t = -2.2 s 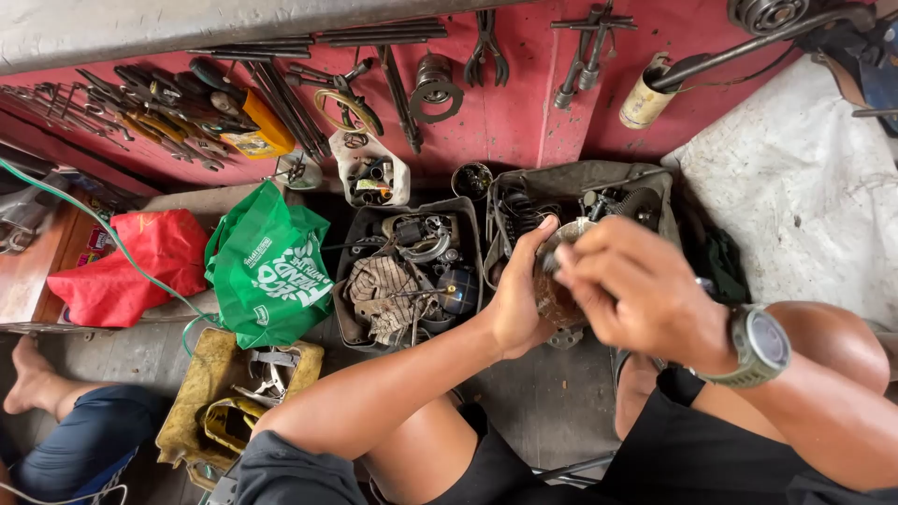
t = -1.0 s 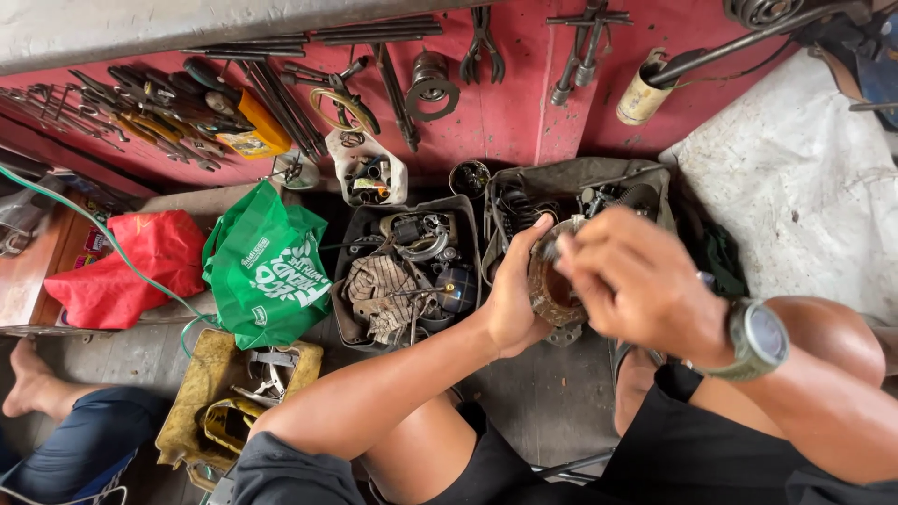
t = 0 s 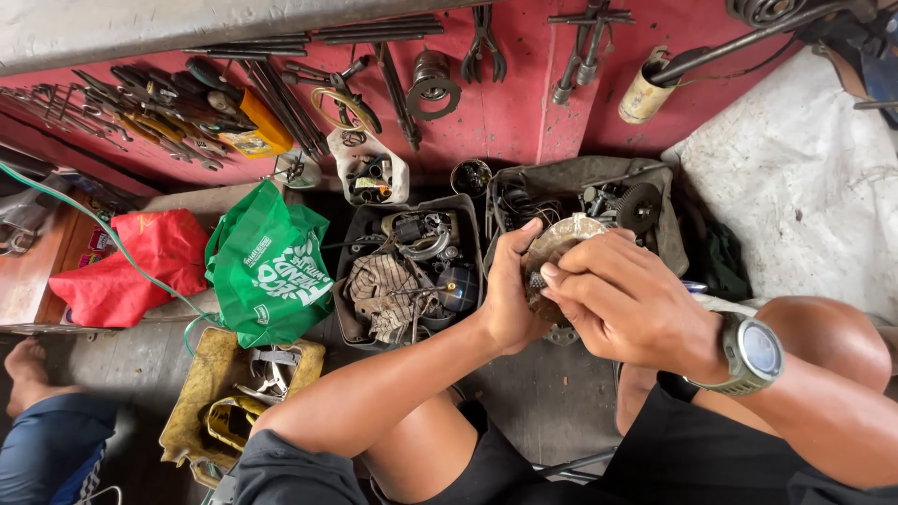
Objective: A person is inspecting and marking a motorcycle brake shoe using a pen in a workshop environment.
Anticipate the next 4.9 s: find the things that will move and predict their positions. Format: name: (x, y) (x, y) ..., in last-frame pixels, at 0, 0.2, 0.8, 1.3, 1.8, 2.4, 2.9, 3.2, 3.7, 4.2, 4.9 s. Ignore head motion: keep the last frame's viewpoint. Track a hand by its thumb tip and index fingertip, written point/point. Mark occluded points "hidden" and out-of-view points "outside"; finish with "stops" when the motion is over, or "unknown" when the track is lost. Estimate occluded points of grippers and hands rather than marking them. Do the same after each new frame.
blue-handled toothbrush: (539, 279) (562, 236) (573, 225) (558, 241) (540, 272) (541, 268) (555, 237) (554, 237) (548, 251) (582, 213) (644, 206)
left hand: (530, 217)/(575, 256) (537, 215)/(587, 255) (542, 212)/(608, 245) (536, 208)/(598, 237) (537, 217)/(591, 250) (538, 215)/(587, 251) (536, 211)/(587, 257) (536, 212)/(586, 258) (538, 209)/(597, 237) (533, 208)/(609, 247) (536, 206)/(608, 254)
right hand: (551, 270)/(563, 290) (574, 234)/(586, 252) (585, 231)/(597, 236) (571, 242)/(587, 254) (552, 277)/(567, 282) (551, 272)/(566, 278) (566, 237)/(585, 257) (566, 236)/(584, 257) (559, 248)/(579, 269) (597, 216)/(597, 208) (588, 223)/(596, 237)

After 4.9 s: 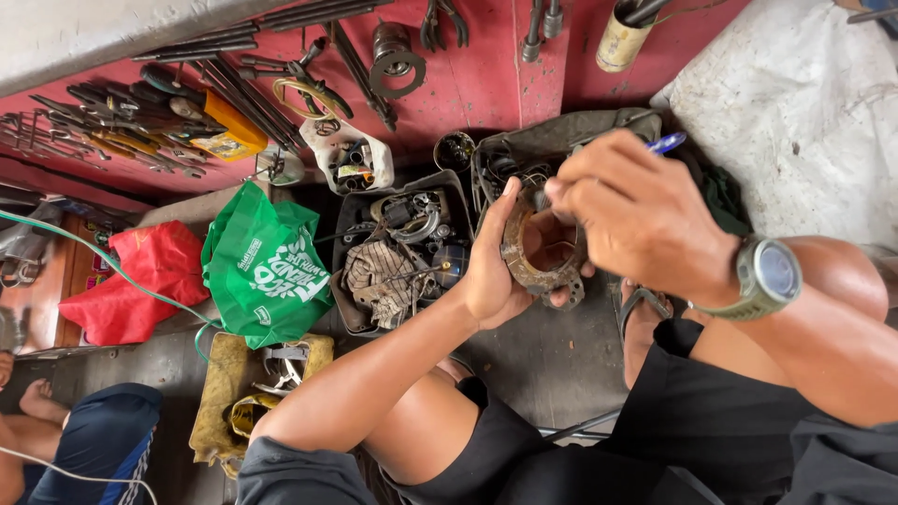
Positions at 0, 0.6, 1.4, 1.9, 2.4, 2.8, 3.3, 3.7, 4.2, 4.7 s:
blue-handled toothbrush: (617, 167) (603, 167) (595, 195) (555, 231) (566, 226) (527, 209) (524, 226) (528, 211) (520, 224) (519, 231)
left hand: (509, 180)/(591, 221) (519, 182)/(603, 231) (507, 181)/(568, 215) (507, 181)/(568, 218) (505, 183)/(560, 229) (506, 183)/(566, 214) (515, 185)/(568, 241) stops
right hand: (562, 192)/(570, 206) (578, 204)/(555, 197) (551, 222)/(535, 215) (543, 255)/(530, 236) (543, 231)/(535, 227) (543, 205)/(560, 227) (539, 228)/(555, 244) (542, 215)/(567, 236) (536, 230)/(551, 243) (536, 234)/(549, 251)

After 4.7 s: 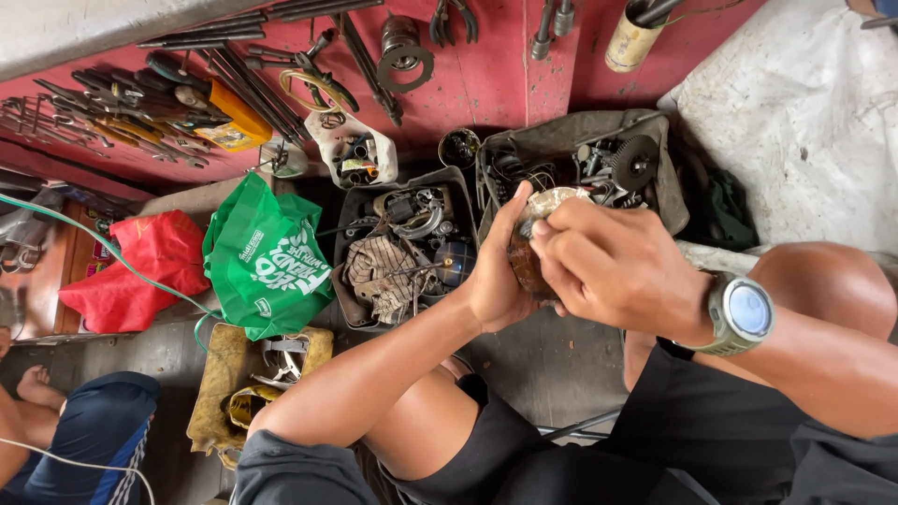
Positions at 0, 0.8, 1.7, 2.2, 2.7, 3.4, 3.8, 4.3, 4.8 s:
blue-handled toothbrush: (528, 229) (535, 210) (529, 224) (529, 216) (538, 207) (563, 216) (610, 190) (603, 168) (596, 137)
left hand: (520, 186)/(577, 237) (513, 178)/(582, 220) (522, 185)/(577, 226) (516, 184)/(573, 232) (523, 179)/(582, 227) (525, 180)/(581, 219) (515, 179)/(583, 200) (515, 176)/(579, 195) (510, 169)/(587, 209)
right hand: (545, 232)/(558, 250) (552, 210)/(569, 225) (541, 226)/(563, 253) (545, 227)/(570, 245) (555, 212)/(569, 225) (555, 226)/(560, 234) (575, 211)/(554, 208) (570, 224)/(540, 209) (565, 204)/(554, 186)

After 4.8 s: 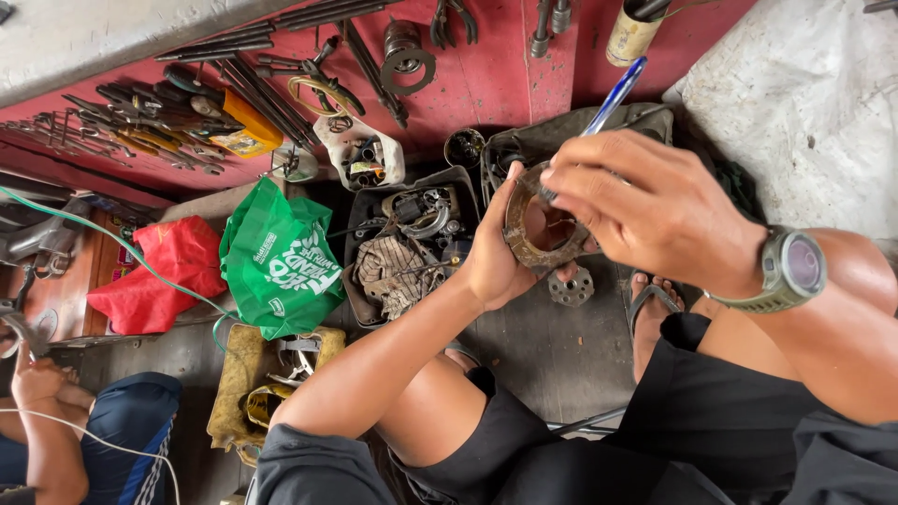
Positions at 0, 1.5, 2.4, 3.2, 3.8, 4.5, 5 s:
rusty metal ring: (544, 219) (545, 223) (549, 232) (551, 237) (553, 237) (548, 224) (542, 230)
blue-handled toothbrush: (593, 128) (577, 149) (598, 128) (601, 125) (604, 128) (585, 159) (584, 159)
left hand: (511, 163)/(589, 201) (528, 174)/(580, 217) (524, 175)/(596, 200) (530, 176)/(597, 197) (531, 177)/(599, 202) (531, 178)/(580, 226) (525, 182)/(579, 222)
right hand: (565, 195)/(552, 177) (549, 252)/(532, 237) (581, 197)/(557, 195) (582, 196)/(556, 188) (582, 192)/(558, 189) (549, 242)/(546, 239) (543, 244)/(538, 238)

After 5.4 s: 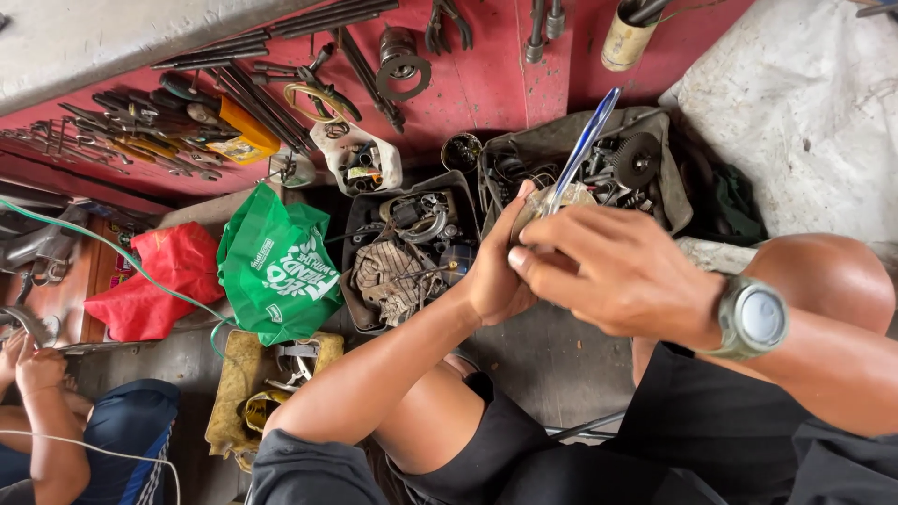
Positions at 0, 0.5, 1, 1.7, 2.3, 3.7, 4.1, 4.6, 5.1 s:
rusty metal ring: (542, 227) (540, 246) (541, 246) (535, 235) (548, 242) (544, 231) (536, 217) (504, 200) (495, 195)
blue-handled toothbrush: (570, 171) (589, 148) (599, 135) (579, 169) (640, 117) (623, 110) (606, 137) (630, 156) (605, 214)
left hand: (524, 191)/(576, 224) (523, 185)/(579, 219) (522, 183)/(595, 218) (522, 191)/(573, 236) (514, 185)/(599, 222) (495, 171)/(600, 203) (487, 161)/(591, 182) (441, 172)/(544, 149) (435, 173)/(525, 150)
right hand: (530, 266)/(535, 265) (547, 228)/(541, 225) (575, 207)/(547, 198) (532, 261)/(532, 256) (606, 189)/(578, 182) (604, 175)/(572, 166) (629, 123)/(607, 117) (602, 147)/(580, 122) (593, 168)/(580, 155)

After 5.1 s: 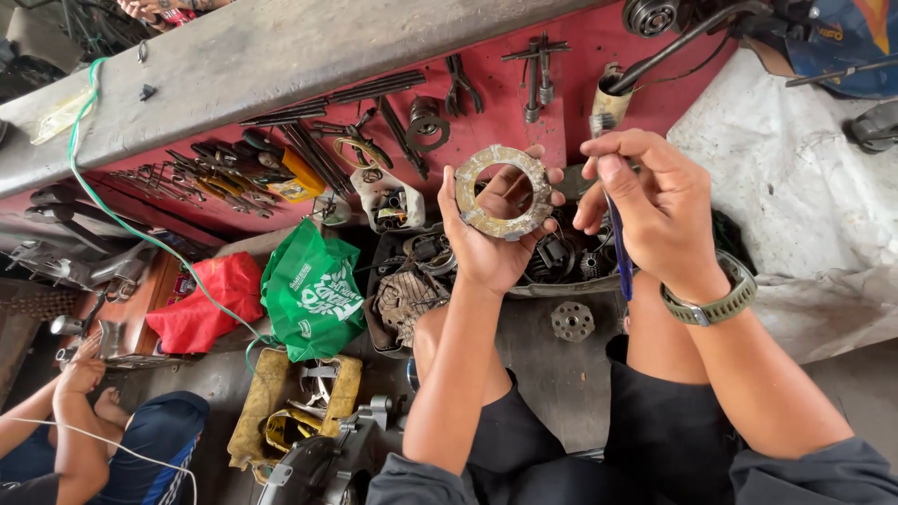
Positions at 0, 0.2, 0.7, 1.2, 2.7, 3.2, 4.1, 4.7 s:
rusty metal ring: (504, 192) (497, 197) (523, 213) (530, 228) (545, 247) (545, 254) stops
blue-handled toothbrush: (615, 213) (603, 214) (703, 203) (700, 203) (674, 202) (655, 197) (651, 206) (648, 218)
left hand: (444, 169)/(535, 148) (438, 181)/(526, 151) (465, 197)/(549, 165) (469, 212)/(557, 176) (486, 239)/(563, 185) (505, 259)/(564, 199) (502, 265)/(557, 197) (491, 267)/(554, 197)
right hand: (604, 166)/(591, 153) (615, 173)/(586, 139) (627, 182)/(622, 152) (597, 212)/(624, 196) (584, 213)/(603, 201) (589, 209)/(597, 208) (584, 219)/(600, 218) (573, 226)/(590, 228)

